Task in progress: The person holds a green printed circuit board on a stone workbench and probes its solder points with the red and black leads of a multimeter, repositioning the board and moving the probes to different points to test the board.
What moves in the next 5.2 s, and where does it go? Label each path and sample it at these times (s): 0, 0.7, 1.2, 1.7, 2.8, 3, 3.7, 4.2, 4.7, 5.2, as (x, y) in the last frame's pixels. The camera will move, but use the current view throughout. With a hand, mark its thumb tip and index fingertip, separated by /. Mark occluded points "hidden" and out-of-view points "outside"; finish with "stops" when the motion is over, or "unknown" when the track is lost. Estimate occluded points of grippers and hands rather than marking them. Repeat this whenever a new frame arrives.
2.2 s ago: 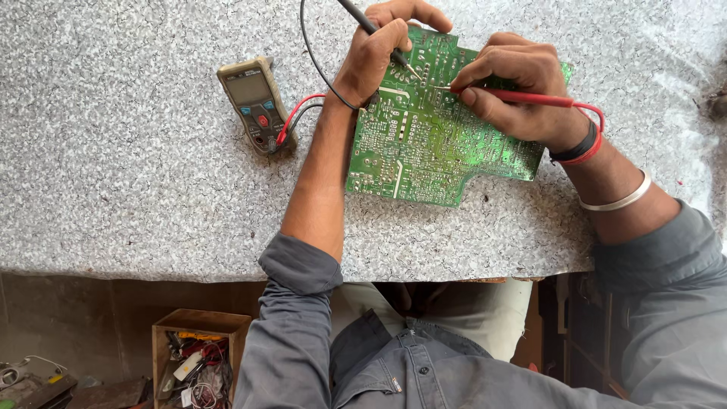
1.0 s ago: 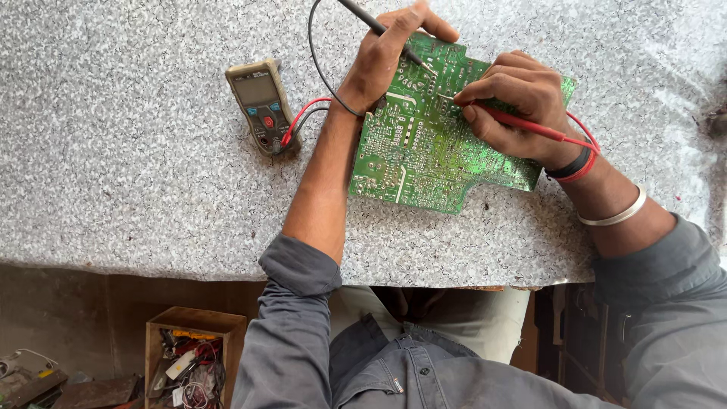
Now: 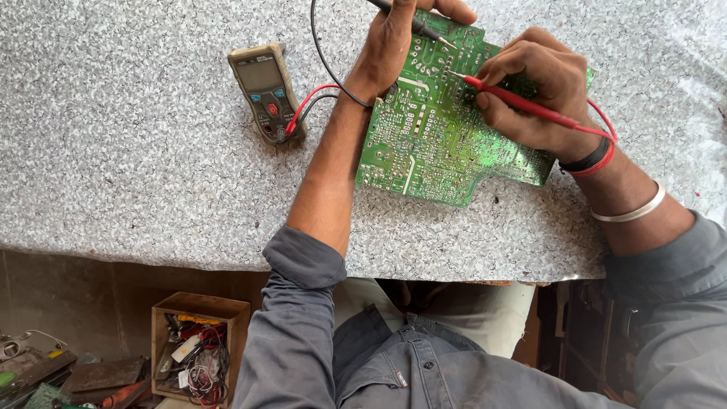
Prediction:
green printed circuit board: (465, 115) (464, 114) (463, 114) (466, 113) (461, 113) (460, 114) (433, 121) (414, 119) (392, 118) (382, 117)
red multimeter probe: (518, 101) (498, 96) (514, 85) (488, 99) (510, 101) (517, 106) (488, 106) (472, 89) (449, 84) (438, 79)
black multimeter probe: (409, 20) (412, 22) (411, 21) (413, 20) (407, 20) (405, 20) (370, 18) (355, 24) (325, 20) (312, 13)
left hand: outside/(458, 19) outside/(455, 15) outside/(457, 18) outside/(457, 19) outside/(455, 20) outside/(453, 17) (420, 12)/(433, 22) (396, 18)/(406, 18) (370, 16)/(379, 14) (359, 10)/(368, 9)
right hand: (477, 90)/(491, 84) (470, 97)/(473, 81) (493, 77)/(487, 66) (471, 105)/(463, 87) (496, 96)/(486, 87) (510, 100)/(491, 93) (480, 101)/(462, 97) (462, 89)/(446, 84) (440, 88)/(420, 84) (427, 80)/(409, 78)

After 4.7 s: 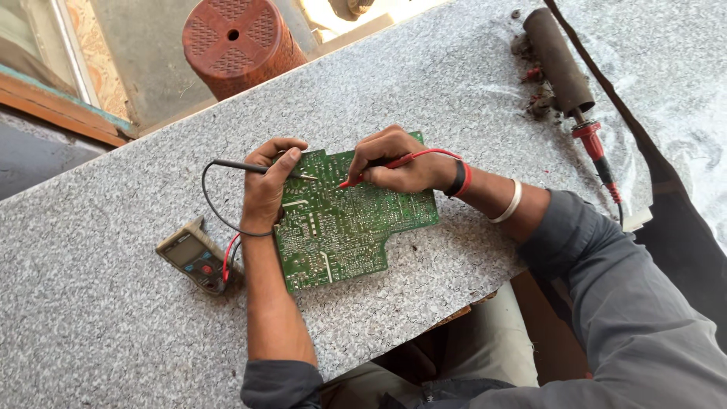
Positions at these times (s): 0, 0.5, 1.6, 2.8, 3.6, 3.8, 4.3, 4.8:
green printed circuit board: (350, 211) (342, 214) (357, 197) (366, 156) stops
red multimeter probe: (377, 168) (367, 169) (388, 158) (438, 66) (407, 77) (405, 95) stops
black multimeter probe: (265, 169) (254, 169) (274, 158) (269, 134) (261, 133) stops
left hand: (297, 151)/(303, 147) (287, 151)/(293, 147) (305, 140)/(312, 136) (299, 110)/(305, 113) (288, 107)/(299, 115) (288, 111)/(297, 118) (288, 111)/(297, 107) (289, 109)/(296, 107)
right hand: (372, 174)/(356, 179) (360, 174)/(346, 179) (381, 162)/(365, 168) (437, 53)/(426, 72) (397, 72)/(378, 81) (387, 98)/(381, 96) (381, 98)/(379, 101) (383, 101)/(382, 104)

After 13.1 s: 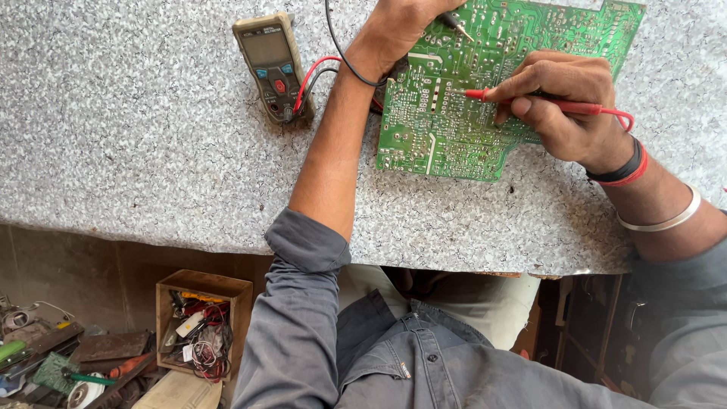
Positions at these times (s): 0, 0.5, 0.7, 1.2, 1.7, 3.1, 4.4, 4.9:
green printed circuit board: hidden hidden hidden (479, 83) (472, 84) (445, 93) (436, 100) (420, 99)
red multimeter probe: (529, 102) (529, 114) (527, 115) (525, 93) (509, 91) (490, 79) (552, 30) (535, 25)
black multimeter probe: hidden hidden hidden outside outside (372, 3) (364, 1) outside
right hand: (518, 96)/(498, 98) (510, 114)/(497, 115) (515, 111)/(497, 111) (518, 90)/(495, 90) (503, 90)/(483, 90) (479, 79)/(459, 80) (524, 27)/(506, 48) (505, 25)/(495, 45)

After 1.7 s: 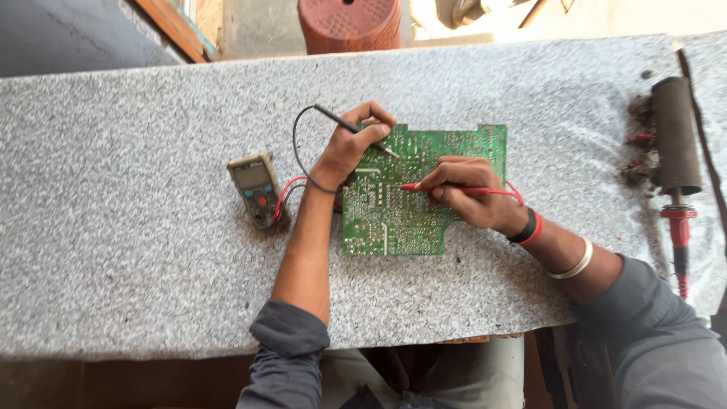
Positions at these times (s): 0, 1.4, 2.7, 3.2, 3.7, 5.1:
green printed circuit board: (420, 186) (398, 195) (395, 201) (382, 202) (368, 201) (397, 193)
red multimeter probe: (445, 189) (430, 181) (464, 145) (452, 143) (435, 143) (463, 140)
black multimeter probe: (356, 131) (332, 141) (327, 139) (322, 137) (309, 136) (331, 133)
left hand: (385, 130)/(390, 126) (374, 132)/(375, 129) (362, 138)/(366, 134) (353, 133)/(358, 131) (343, 132)/(348, 132) (366, 129)/(371, 128)
right hand: (441, 189)/(426, 190) (421, 183)/(407, 185) (443, 145)/(436, 159) (431, 145)/(429, 158) (416, 143)/(412, 159) (448, 138)/(440, 152)

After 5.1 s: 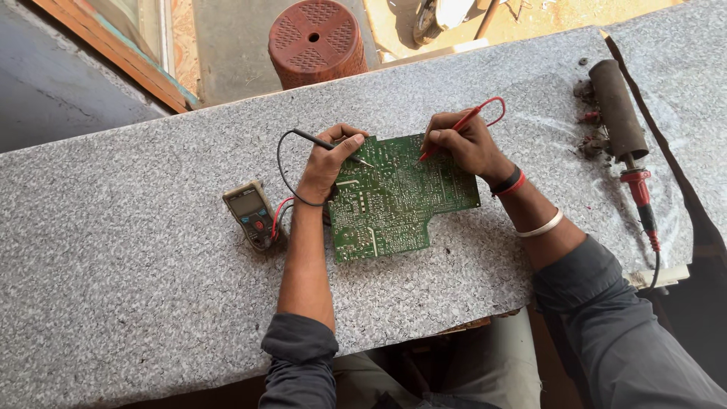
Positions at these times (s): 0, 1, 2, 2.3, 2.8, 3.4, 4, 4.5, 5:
red multimeter probe: (448, 134) (448, 136) (459, 126) (456, 133) (446, 142) (444, 142) (453, 127) (454, 123) (469, 109)
right hand: (435, 135)/(430, 148) (433, 137)/(429, 150) (445, 126)/(425, 131) (450, 133)/(430, 135) (438, 150)/(419, 148) (434, 150)/(418, 149) (438, 134)/(425, 131) (428, 128)/(429, 120) (444, 116)/(442, 110)

